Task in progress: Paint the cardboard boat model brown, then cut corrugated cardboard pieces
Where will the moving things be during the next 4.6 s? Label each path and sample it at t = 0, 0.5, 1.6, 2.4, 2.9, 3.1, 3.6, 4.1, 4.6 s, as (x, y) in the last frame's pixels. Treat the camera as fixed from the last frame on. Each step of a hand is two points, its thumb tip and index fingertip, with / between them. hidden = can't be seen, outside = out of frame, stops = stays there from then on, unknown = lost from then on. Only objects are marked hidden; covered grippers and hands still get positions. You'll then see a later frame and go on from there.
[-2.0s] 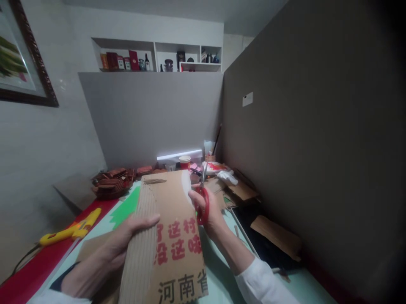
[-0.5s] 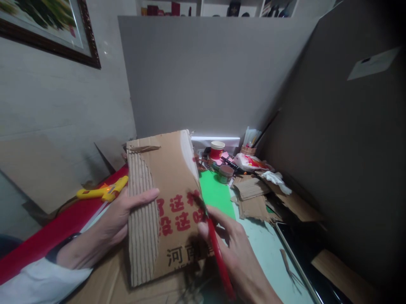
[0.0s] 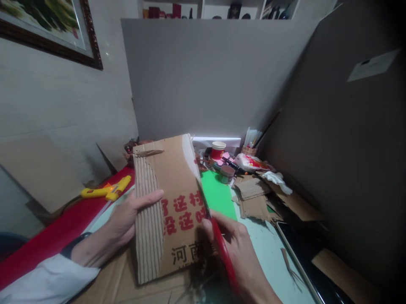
corrugated cardboard piece with red printed characters: (170, 209) (172, 212) (177, 223) (177, 226) (174, 222) (174, 222) (178, 231) (175, 225) (178, 231)
red-handled scissors: (216, 230) (217, 232) (221, 235) (223, 237) (217, 227) (217, 228) (223, 233) (215, 225) (220, 228)
left hand: (166, 195)/(165, 184) (169, 197)/(169, 187) (176, 207)/(174, 194) (176, 207)/(172, 193) (173, 204)/(167, 191) (173, 204)/(168, 191) (181, 210)/(173, 192) (175, 208)/(172, 199) (181, 215)/(171, 198)
right hand: (199, 220)/(194, 224) (199, 220)/(194, 223) (202, 216)/(199, 229) (203, 215)/(211, 238) (202, 212)/(211, 236) (201, 212)/(208, 234) (203, 214)/(209, 213) (201, 209)/(210, 233) (202, 207)/(213, 227)

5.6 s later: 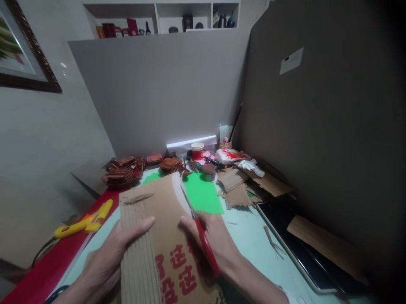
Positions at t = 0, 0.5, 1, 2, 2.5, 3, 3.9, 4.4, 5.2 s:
corrugated cardboard piece with red printed characters: (162, 247) (165, 248) (167, 249) (175, 261) (173, 262) (164, 259) (157, 234) (154, 224) (168, 152)
red-handled scissors: (200, 230) (205, 229) (203, 226) (207, 220) (208, 216) (217, 210) (231, 233) (227, 255) (227, 255)
right hand: (182, 215)/(195, 236) (184, 215)/(199, 231) (183, 212)/(196, 228) (187, 205)/(202, 221) (188, 205)/(201, 222) (196, 198)/(212, 215) (224, 222)/(228, 217) (232, 283)/(222, 300) outside

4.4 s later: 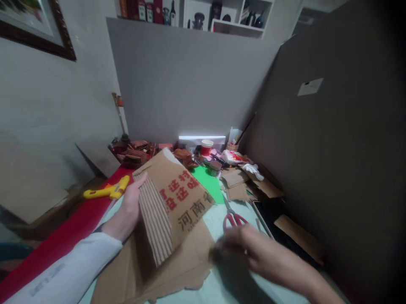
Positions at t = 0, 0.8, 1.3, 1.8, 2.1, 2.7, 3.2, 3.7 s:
corrugated cardboard piece with red printed characters: (170, 201) (206, 147) (222, 177) (218, 194) (216, 196) (209, 200) (197, 196) (203, 172)
left hand: (149, 177)/(160, 175) (196, 168)/(198, 164) (205, 182)/(214, 174) (206, 200)/(214, 191) (205, 204)/(212, 195) (204, 209)/(210, 202) (206, 207)/(208, 210) (191, 220)/(205, 209)
right hand: (232, 246)/(223, 255) (130, 275)/(120, 250) (150, 274)/(133, 257) (153, 295)/(128, 280) (167, 296)/(140, 284) (171, 291)/(144, 284) (250, 214)/(239, 195) (233, 193)/(227, 187)

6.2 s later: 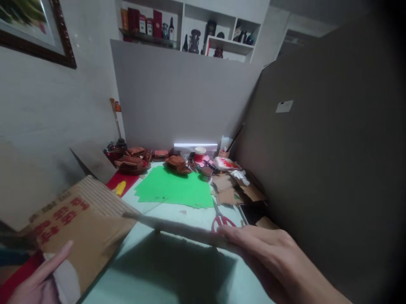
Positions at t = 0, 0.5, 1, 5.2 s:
corrugated cardboard piece with red printed characters: hidden (150, 193) (153, 162) (184, 195)
large plain cardboard sheet: hidden (248, 236) hidden (143, 214)

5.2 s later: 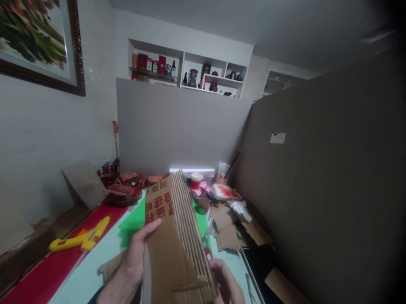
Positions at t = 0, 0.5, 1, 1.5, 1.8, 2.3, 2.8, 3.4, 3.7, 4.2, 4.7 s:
corrugated cardboard piece with red printed characters: (174, 241) (185, 246) (185, 245) (182, 245) (185, 246) (185, 247) (188, 248) (195, 254) (198, 261) (190, 269) (171, 209)
red-handled scissors: (208, 252) (213, 250) (218, 248) (223, 246) (221, 251) (220, 249) (218, 248) (221, 245) (228, 245) (236, 230) (234, 229)
left hand: (162, 223)/(168, 220) (179, 235)/(177, 229) (177, 238)/(169, 228) (178, 238)/(160, 226) (186, 243)/(167, 227) (185, 244)/(173, 233) (189, 243)/(178, 231) (195, 245)/(185, 235) (197, 250)/(189, 241) (187, 256)/(191, 246) (185, 240)/(185, 237)

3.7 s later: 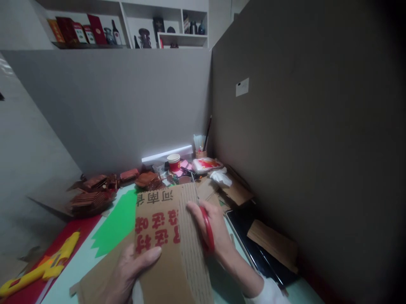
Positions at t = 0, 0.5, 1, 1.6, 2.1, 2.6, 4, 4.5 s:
corrugated cardboard piece with red printed characters: (170, 250) (151, 269) (127, 208) (65, 250) (72, 248) (73, 249) (87, 250) (104, 231)
red-handled scissors: (206, 220) (210, 203) (210, 201) (187, 230) (174, 255) (174, 255) (183, 254) (171, 229)
left hand: (163, 242)/(162, 231) (143, 259)/(156, 240) (152, 235)/(157, 229) (140, 228)/(145, 229) (141, 227)/(144, 217) (145, 230)/(146, 228) (158, 239)/(159, 240) (147, 234)/(143, 231)
right hand: (189, 201)/(199, 220) (196, 199)/(195, 195) (199, 195)/(205, 192) (165, 231)/(171, 228) (150, 265)/(156, 256) (153, 256)/(160, 257) (157, 243)/(173, 257) (171, 241)/(175, 234)

